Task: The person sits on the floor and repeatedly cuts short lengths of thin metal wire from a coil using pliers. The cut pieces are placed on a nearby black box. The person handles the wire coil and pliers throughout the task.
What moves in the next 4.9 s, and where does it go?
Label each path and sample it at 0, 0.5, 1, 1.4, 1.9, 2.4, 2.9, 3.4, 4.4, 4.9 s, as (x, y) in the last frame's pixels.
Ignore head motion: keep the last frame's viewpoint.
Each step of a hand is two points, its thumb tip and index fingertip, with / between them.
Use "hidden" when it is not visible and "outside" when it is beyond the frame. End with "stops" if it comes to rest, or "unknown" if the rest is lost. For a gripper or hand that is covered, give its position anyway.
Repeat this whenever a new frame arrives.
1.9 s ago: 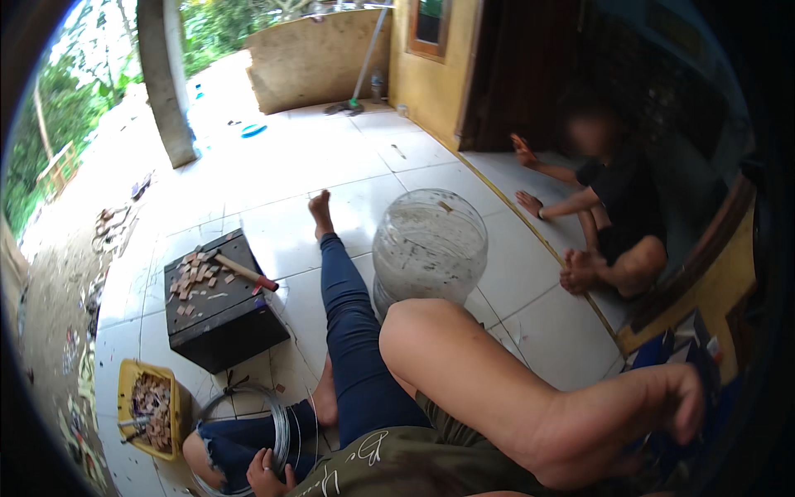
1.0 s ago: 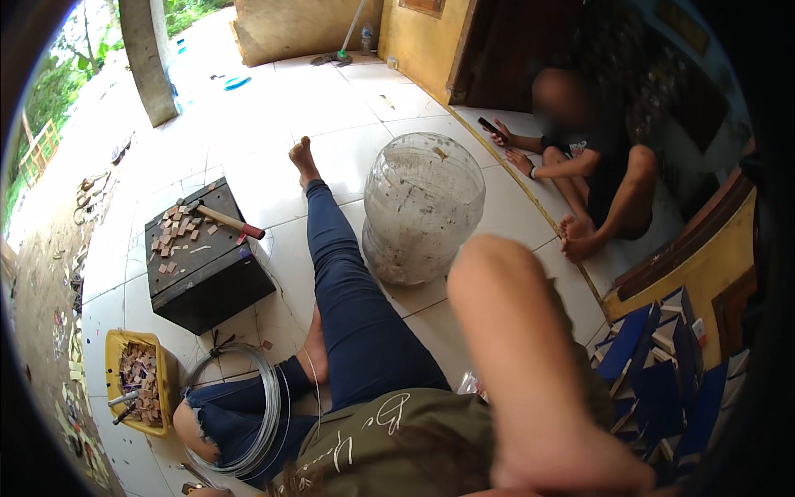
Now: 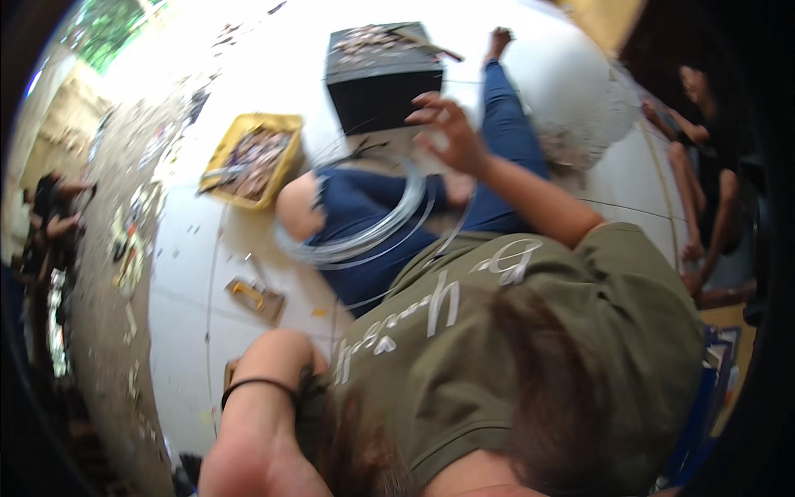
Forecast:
coil of silver wire: (350, 209) (350, 209) (352, 198) (351, 208) (353, 205) (352, 213) (355, 219) (352, 217) (357, 196) (355, 186)
left hand: outside outside (289, 288)/(293, 291) (189, 251)/(196, 247) (128, 363)/(130, 358) (49, 320)/(55, 313) (210, 213)/(216, 212) (265, 234)/(260, 235) (387, 233)/(389, 213) (361, 322)/(350, 283)
right hand: (423, 136)/(417, 119) (454, 193)/(444, 181) (445, 231)/(454, 228) (435, 214)/(433, 220) (438, 232)/(449, 231) (389, 286)/(399, 267) (377, 154)/(361, 153) (427, 92)/(409, 97) (435, 60)/(418, 59) outside

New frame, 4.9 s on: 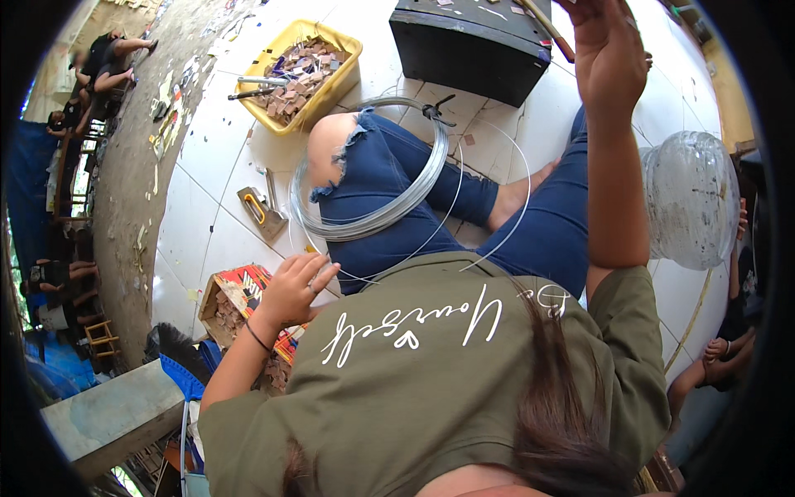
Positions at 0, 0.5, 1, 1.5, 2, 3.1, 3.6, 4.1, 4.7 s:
coil of silver wire: (370, 169) (370, 185) (351, 191) (366, 168) (363, 169) (353, 170) (343, 170) (345, 169) (375, 170)
left hand: (331, 296)/(334, 259) (255, 240)/(251, 240) (190, 234)/(221, 212) (137, 242)/(144, 232) (81, 149)/(91, 146) (216, 215)/(211, 212) (305, 80)/(297, 66) (338, 152)/(328, 146) (415, 87)/(408, 89)

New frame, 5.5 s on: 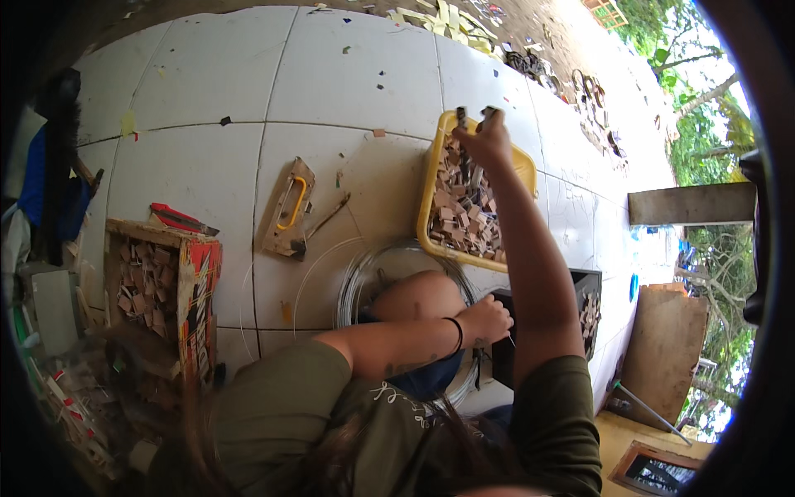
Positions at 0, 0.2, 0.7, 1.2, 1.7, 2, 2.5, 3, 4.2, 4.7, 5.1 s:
coil of silver wire: (407, 323) (407, 325) (405, 328) (423, 342) (418, 339) (417, 333) (421, 338) (417, 335) (415, 333) (446, 367) (466, 388)
long-handled metal pliers: (471, 139) (530, 161) (560, 411) (472, 387) (472, 381) (472, 381) (472, 381) hidden (485, 411) (530, 445) (539, 449)
left hand: (504, 333)/(501, 325) (504, 334)/(497, 325) (489, 321)/(481, 311) (467, 294)/(458, 288) (465, 286)/(456, 281) (463, 284)/(454, 280) (466, 294)/(458, 291) (468, 292)/(460, 285) (467, 288)/(460, 282) (502, 322)/(500, 315) (534, 341)/(534, 337)
right hand: (456, 134)/(490, 120) (550, 163)/(572, 146) (577, 420)/(599, 407) (437, 402)/(439, 390) (444, 397)/(441, 383) (481, 327)/(483, 312) (479, 306)/(482, 297) (605, 360)/(631, 366) (461, 419)/(461, 412) (471, 457)/(486, 441) (470, 458)/(505, 424)

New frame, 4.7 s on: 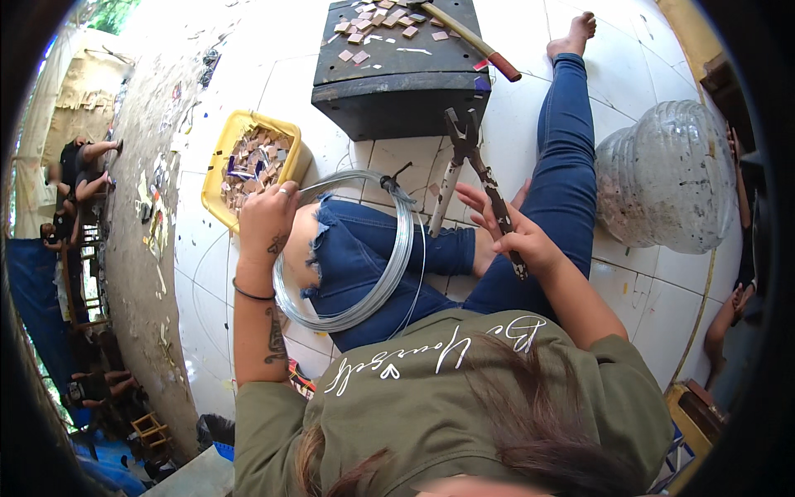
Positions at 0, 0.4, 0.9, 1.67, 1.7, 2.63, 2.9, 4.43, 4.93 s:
coil of silver wire: (343, 251) (343, 251) (343, 256) (337, 262) (337, 260) (317, 288) (268, 249) (54, 186) (33, 317)
long-handled metal pliers: (470, 174) (460, 169) (453, 176) (455, 155) (453, 153) (466, 181) stops
left hand: (297, 193)/(293, 194) (298, 168)/(303, 162) (346, 183)/(348, 182) (441, 273)/(398, 248) (438, 273)/(397, 246) (317, 305)/(319, 288) (228, 249)/(223, 234) unknown
right hand: (499, 250)/(482, 218) (497, 254)/(460, 184) (497, 252)/(453, 200) (476, 176)/(472, 162) (474, 176)/(470, 162) (397, 218)/(370, 218) (363, 187)/(337, 138) (218, 230)/(231, 244) (246, 188)/(261, 179)

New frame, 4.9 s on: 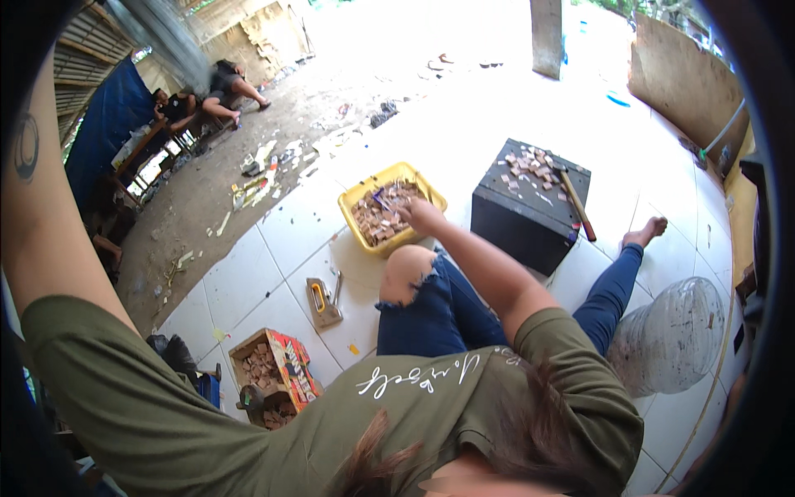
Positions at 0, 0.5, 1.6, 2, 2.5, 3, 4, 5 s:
coil of silver wire: (216, 105) (100, 183) (422, 305) (409, 320) (416, 313) (425, 307) (440, 304) (438, 293)
right hand: (396, 212)/(405, 215) (480, 54)/(492, 60) (600, 93)/(616, 91) (553, 105)/(575, 113) (537, 322)/(556, 300) (462, 276)/(476, 271) (489, 306)/(486, 290) (542, 323)/(532, 311)

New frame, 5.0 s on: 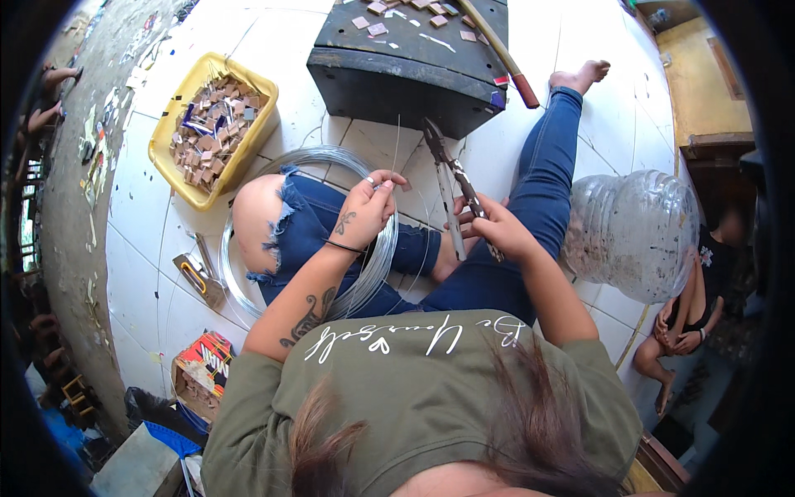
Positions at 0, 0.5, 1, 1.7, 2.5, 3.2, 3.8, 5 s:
long-handled metal pliers: (455, 184) (446, 198) (446, 197) (443, 198) (441, 210) stops
left hand: (390, 183)/(405, 185) (404, 189)/(420, 191) (407, 193)/(421, 196) (402, 212)/(407, 217) (396, 196)/(403, 199) (400, 198)/(410, 203) (400, 211)/(404, 219) (401, 197)/(411, 204)
right hand: (472, 228)/(453, 209) (464, 246)/(447, 220) (467, 243)/(452, 223) (445, 225)/(442, 225) (458, 245)/(437, 222) (456, 241)/(440, 226) (438, 226)/(439, 231) (460, 241)/(437, 219)

